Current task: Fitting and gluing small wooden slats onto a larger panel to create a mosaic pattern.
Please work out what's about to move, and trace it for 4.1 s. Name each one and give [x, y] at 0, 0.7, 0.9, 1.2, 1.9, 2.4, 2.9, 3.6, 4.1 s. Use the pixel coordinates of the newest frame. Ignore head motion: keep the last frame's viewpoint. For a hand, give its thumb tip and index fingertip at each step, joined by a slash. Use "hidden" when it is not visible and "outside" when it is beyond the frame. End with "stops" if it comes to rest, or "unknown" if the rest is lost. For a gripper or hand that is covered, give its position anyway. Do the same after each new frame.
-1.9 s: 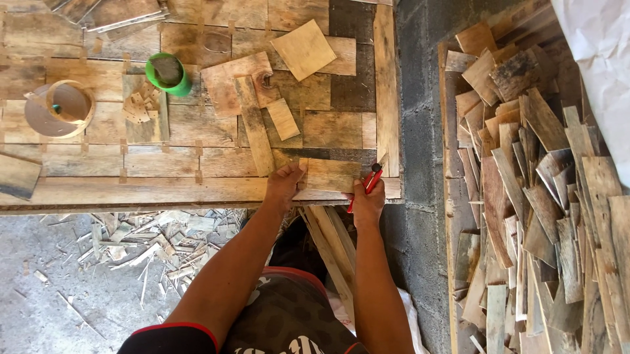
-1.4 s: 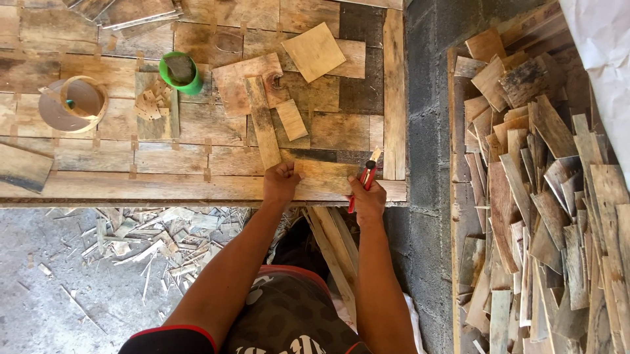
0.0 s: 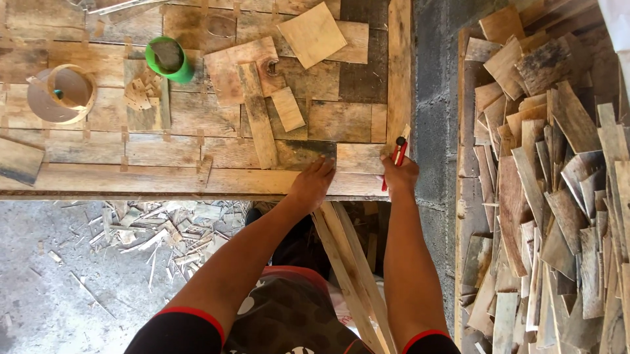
red utility knife: [398, 157] [395, 152] [401, 155] [404, 155] [395, 145] stops

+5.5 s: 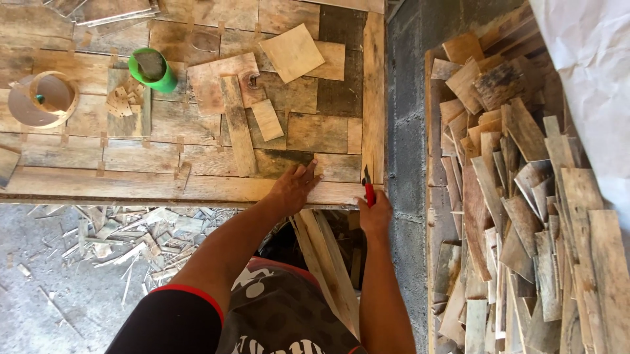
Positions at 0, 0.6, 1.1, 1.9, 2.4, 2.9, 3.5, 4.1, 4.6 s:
red utility knife: [369, 194] [367, 210] [326, 192] [189, 134] [181, 135] [170, 139] [153, 133] [147, 131] [131, 125]
left hand: [303, 194]/[320, 174] [300, 189]/[317, 164] [200, 181]/[178, 168] [123, 242]/[119, 246] [74, 198]/[66, 200] [128, 117]/[117, 100] [132, 110]/[135, 107] [134, 117]/[132, 113] [118, 124]/[124, 113]
right hand: [356, 199]/[369, 198] [355, 213]/[368, 212] [327, 193]/[341, 189] [218, 145]/[231, 131] [211, 147]/[227, 127] [214, 155]/[221, 135] [198, 147]/[201, 128] [189, 144]/[191, 126] [174, 138]/[178, 120]

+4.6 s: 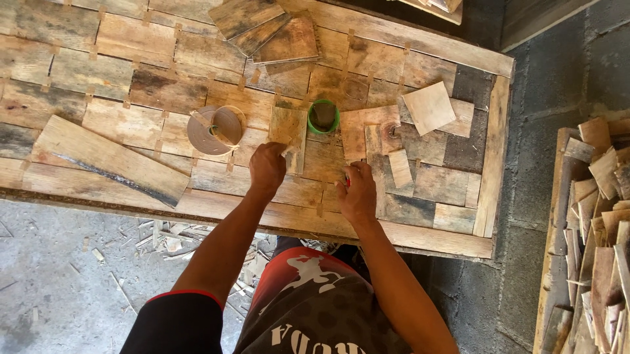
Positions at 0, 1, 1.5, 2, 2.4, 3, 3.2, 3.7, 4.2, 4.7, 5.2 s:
short strip of brown paper tape: [286, 150] [301, 144] [310, 145] [316, 124] [319, 111] [326, 117] [327, 116] [327, 116] [321, 114] [320, 118] [381, 162]
left hand: [279, 157]/[286, 147] [293, 142]/[294, 138] [299, 136]/[302, 139] [314, 122]/[312, 112] [308, 107]/[305, 94] [322, 110]/[299, 102] [318, 110]/[298, 102] [321, 115]/[311, 95] [318, 110]/[304, 86] [315, 120]/[298, 109] [376, 165]/[361, 152]
right hand: [336, 183]/[344, 169] [306, 147]/[304, 145] [312, 146]/[312, 143] [320, 129]/[320, 128] [325, 113]/[329, 109] [326, 113]/[338, 115] [333, 118]/[342, 117] [334, 117]/[342, 109] [327, 111]/[342, 112] [341, 112]/[347, 113] [388, 164]/[387, 164]

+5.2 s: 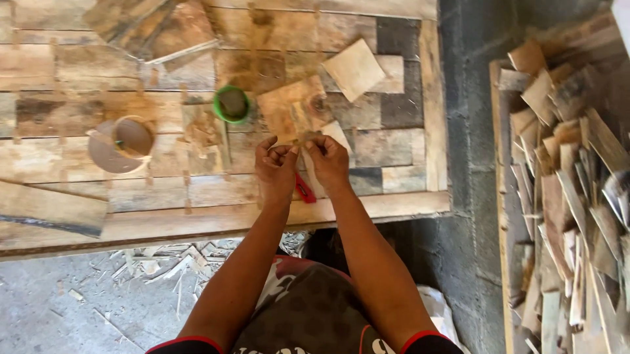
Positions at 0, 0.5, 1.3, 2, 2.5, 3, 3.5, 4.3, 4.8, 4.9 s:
short strip of brown paper tape: [299, 144] [392, 199] [378, 196] [377, 198] [378, 197] [376, 194] [377, 195] [378, 193] stops
left hand: [293, 149]/[275, 139] [371, 231]/[372, 218] [377, 233]/[376, 216] [375, 233]/[374, 218] [376, 233]/[375, 217] [374, 233]/[376, 218] [374, 234]/[377, 217] [380, 246]/[377, 217] stops
right hand: [308, 143]/[308, 144] [395, 195]/[395, 195] [378, 194]/[380, 194] [375, 195]/[379, 194] [375, 194]/[381, 189] [372, 190]/[384, 187] [375, 192]/[387, 188] [374, 189]/[387, 186] [379, 197]/[389, 183] [379, 196]/[389, 183]

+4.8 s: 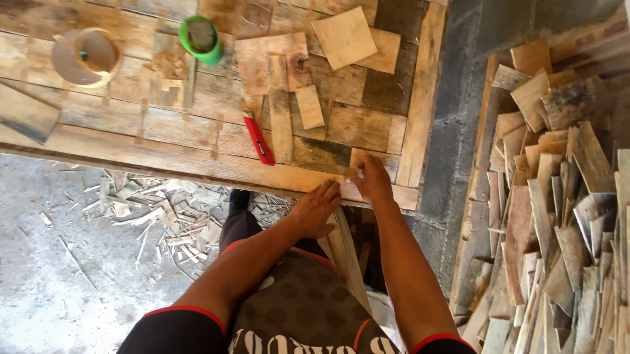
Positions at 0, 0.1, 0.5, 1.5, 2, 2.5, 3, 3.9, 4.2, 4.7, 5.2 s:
short strip of brown paper tape: hidden hidden hidden [150, 88] [168, 70] [178, 35] [193, 44] [191, 41] [192, 40] [189, 39] [196, 47]
left hand: [333, 229]/[337, 196] [329, 228]/[335, 195] [273, 188]/[269, 171] [148, 88]/[148, 86] [147, 70]/[148, 64] [151, 34]/[148, 26] [195, 41]/[176, 38] [181, 36]/[171, 20] [183, 39]/[169, 16] [186, 43]/[170, 27] [182, 40]/[169, 25]
right hand: [346, 180]/[360, 167] [346, 179]/[359, 167] [347, 175]/[357, 166] [259, 131]/[268, 126] [188, 77]/[188, 76] [197, 46]/[208, 36] [198, 44]/[217, 33] [201, 40]/[211, 26] [201, 41]/[213, 22] [200, 39]/[204, 8] [204, 45]/[219, 44]

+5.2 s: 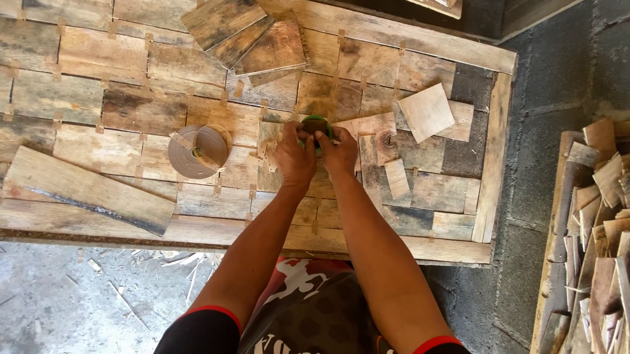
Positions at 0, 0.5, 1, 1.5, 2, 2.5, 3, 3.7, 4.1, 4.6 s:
short strip of brown paper tape: [315, 138] [309, 133] [353, 174] [426, 227] [483, 258] [475, 242] [472, 245] stops
left hand: [310, 137]/[302, 125] [305, 135]/[294, 128] [354, 173]/[342, 159] [424, 228]/[419, 213] [446, 282]/[451, 274] [450, 272]/[460, 261] [454, 264]/[467, 255] [456, 257]/[467, 249] [456, 260]/[469, 251] [460, 274]/[476, 255]
right hand: [318, 132]/[327, 128] [320, 130]/[329, 127] [360, 170]/[359, 170] [431, 229]/[429, 227] [485, 253]/[483, 253] [476, 241]/[474, 241] [472, 242]/[472, 239] [479, 236]/[480, 234] [471, 239]/[477, 237] [481, 247]/[481, 241]

